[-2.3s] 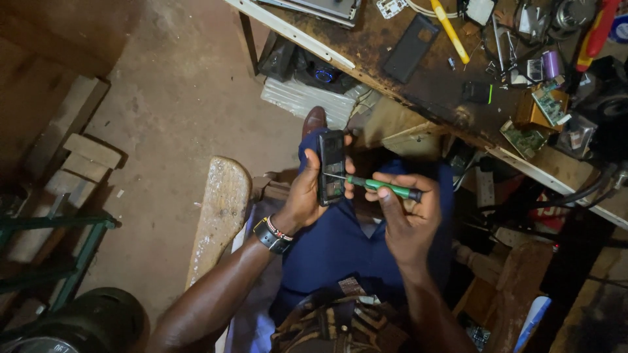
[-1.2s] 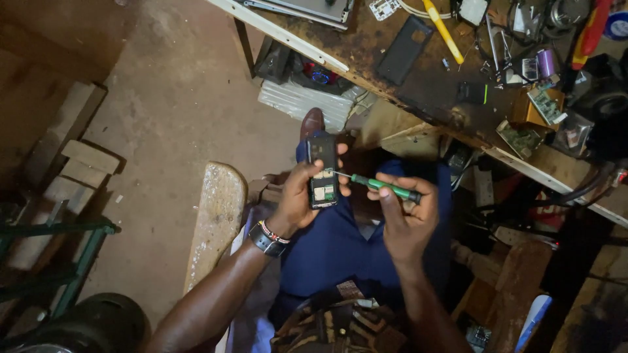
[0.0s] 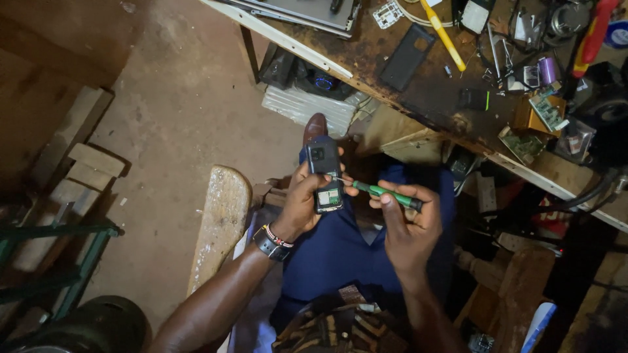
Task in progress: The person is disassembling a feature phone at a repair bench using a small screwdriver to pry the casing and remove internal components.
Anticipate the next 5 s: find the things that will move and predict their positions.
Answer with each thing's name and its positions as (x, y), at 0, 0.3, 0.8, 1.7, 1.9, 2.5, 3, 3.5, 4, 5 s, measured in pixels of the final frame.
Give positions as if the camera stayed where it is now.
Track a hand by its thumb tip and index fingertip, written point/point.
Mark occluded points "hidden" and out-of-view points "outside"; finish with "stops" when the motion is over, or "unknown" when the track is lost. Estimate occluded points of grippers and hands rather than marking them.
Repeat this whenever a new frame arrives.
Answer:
small green screwdriver: (381, 191) (381, 192) (384, 191) (371, 196) (374, 195) (380, 195) (371, 200) (371, 199) (377, 195) (386, 194)
left hand: (331, 179)/(339, 155) (337, 179)/(341, 154) (335, 183)/(341, 153) (329, 176)/(336, 155) (330, 177)/(337, 154) (307, 162)/(342, 160) (311, 164)/(343, 155) (311, 166)/(342, 156) (319, 167)/(336, 151) (344, 181)/(346, 158)
right hand: (387, 195)/(402, 189) (389, 194)/(402, 188) (394, 193)/(406, 189) (382, 199)/(392, 199) (383, 199)/(394, 198) (392, 200)/(405, 195) (384, 203)/(396, 200) (384, 201)/(395, 197) (392, 194)/(401, 193) (399, 195)/(407, 193)

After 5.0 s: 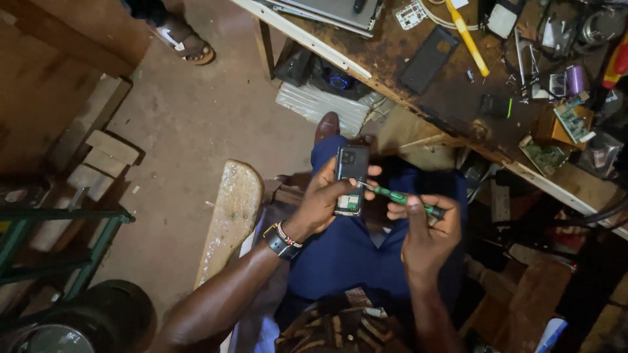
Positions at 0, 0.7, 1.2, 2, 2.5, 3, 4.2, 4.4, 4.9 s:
black feature phone with open back: (351, 179) (351, 179) (349, 176) (350, 178) (351, 177) (350, 180) (367, 182) (365, 179) (362, 173)
left hand: (358, 183)/(362, 159) (330, 162)/(364, 164) (322, 158)/(361, 158) (348, 177)/(363, 157) (333, 162)/(362, 155) (327, 165)/(362, 167) (347, 154)/(386, 165) (336, 156)/(376, 161) (318, 152)/(371, 157)
right hand: (414, 199)/(422, 198) (417, 199)/(426, 199) (402, 207)/(417, 209) (401, 205)/(412, 206) (399, 208)/(415, 210) (383, 212)/(392, 201) (384, 193)/(391, 183) (385, 189)/(393, 179) (379, 184)/(394, 180)

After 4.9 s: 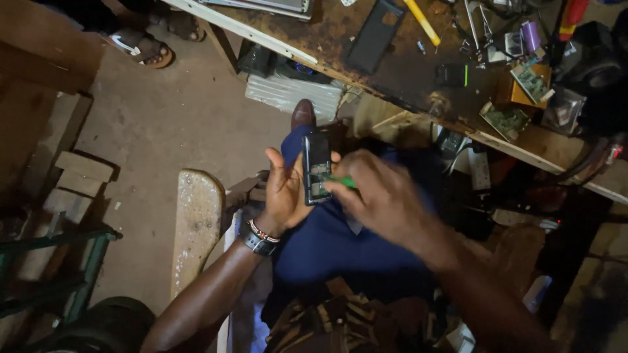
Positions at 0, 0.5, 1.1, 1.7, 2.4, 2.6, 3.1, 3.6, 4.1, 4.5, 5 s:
black feature phone with open back: (317, 168) (313, 164) (305, 168) (309, 172) (315, 177) (314, 177) (315, 179) (316, 178) (333, 159) (345, 124) (325, 108)
small green screwdriver: (346, 182) (346, 174) (406, 68) (407, 74) (388, 184) (387, 184) (385, 188) (370, 196) (393, 172) (405, 130) (384, 107)
left hand: (269, 152)/(324, 150) (287, 147)/(327, 146) (284, 144)/(323, 139) (286, 146)/(330, 147) (288, 151)/(338, 150) (288, 151)/(338, 150) (288, 153)/(338, 153) (292, 153)/(337, 155) (304, 131)/(349, 133) (323, 91)/(362, 100) (298, 78)/(338, 88)
right hand: (324, 182)/(339, 175) (329, 178)/(340, 168) (417, 72)/(432, 64) (417, 80)/(432, 73) (399, 187)/(419, 175) (398, 187)/(417, 176) (393, 188)/(410, 182) (374, 200)/(380, 200) (377, 177)/(382, 163) (390, 132)/(400, 119) (363, 107)/(379, 98)

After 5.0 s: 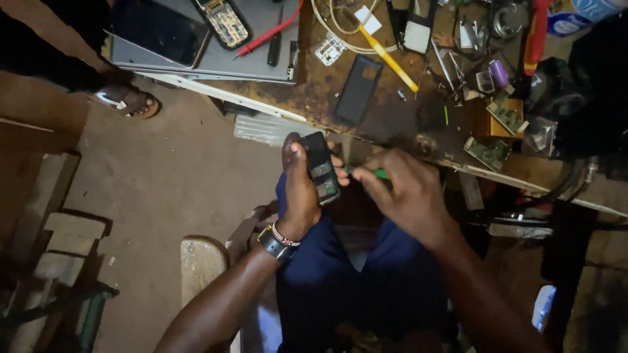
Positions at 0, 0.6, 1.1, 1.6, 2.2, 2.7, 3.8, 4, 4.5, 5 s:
black feature phone with open back: (320, 168) (324, 174) (322, 174) (319, 170) (319, 172) (322, 170) (328, 166) (329, 165) (331, 164) (341, 165)
small green screwdriver: (378, 174) (381, 176) (374, 181) (366, 176) (365, 177) (372, 175) (396, 139) (397, 140) (387, 184) (389, 189)
left hand: (292, 146)/(330, 146) (299, 149)/(335, 151) (297, 148)/(331, 148) (295, 147)/(330, 149) (293, 149)/(329, 149) (296, 147)/(333, 149) (300, 143)/(343, 140) (304, 142)/(344, 139) (307, 141)/(348, 139) (337, 158)/(348, 147)
right hand: (358, 175)/(372, 165) (357, 178)/(371, 170) (353, 180)/(369, 175) (353, 177)/(364, 173) (347, 177)/(359, 168) (356, 177)/(371, 169) (400, 143)/(409, 139) (402, 144)/(410, 141) (395, 184)/(403, 178) (395, 191)/(401, 187)

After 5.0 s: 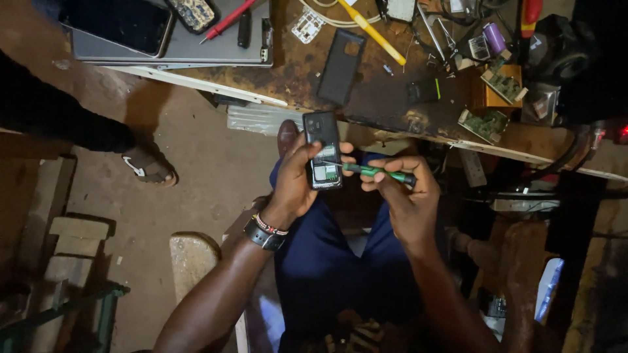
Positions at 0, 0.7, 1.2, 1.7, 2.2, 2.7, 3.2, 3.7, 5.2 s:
small green screwdriver: (373, 172) (377, 176) (382, 178) (366, 197) (362, 194) (356, 204) (352, 206) (352, 207) (346, 194)
left hand: (317, 143)/(329, 130) (330, 158)/(333, 134) (307, 140)/(340, 140) (287, 132)/(334, 135) (284, 132)/(333, 133) (284, 132)/(331, 133) (283, 132)/(332, 132) (283, 132)/(333, 132) (269, 135)/(321, 135)
right hand: (379, 173)/(386, 169) (383, 177)/(392, 173) (392, 180)/(400, 176) (373, 198)/(383, 192) (370, 196)/(378, 191) (357, 206)/(366, 205) (356, 212)/(362, 211) (355, 214)/(361, 211) (328, 194)/(334, 185)

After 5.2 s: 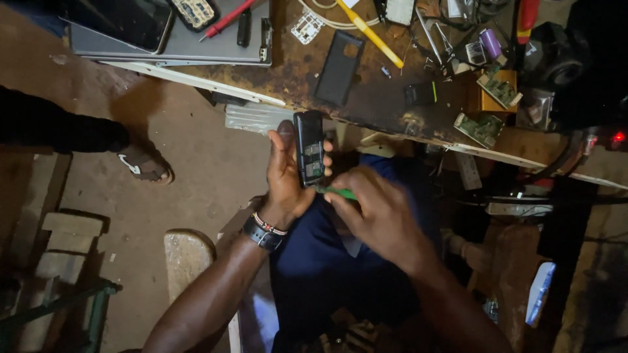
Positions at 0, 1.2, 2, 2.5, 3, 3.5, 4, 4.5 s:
black feature phone with open back: (310, 148) (305, 148) (299, 145) (296, 144) (296, 136) stops
small green screwdriver: (344, 194) (340, 193) (339, 186) (338, 186) (376, 105) (369, 101) (374, 143) (383, 164)
left hand: (268, 135)/(320, 136) (258, 136)/(306, 135) (256, 135)/(305, 130) (280, 133)/(306, 129) (290, 130)/(306, 129) (315, 141)/(311, 122) stops
right hand: (327, 194)/(333, 185) (322, 194)/(332, 185) (319, 189)/(333, 182) (321, 190)/(335, 184) (374, 109)/(390, 102) (369, 101)/(383, 95) (381, 144)/(394, 140) (387, 166)/(399, 162)

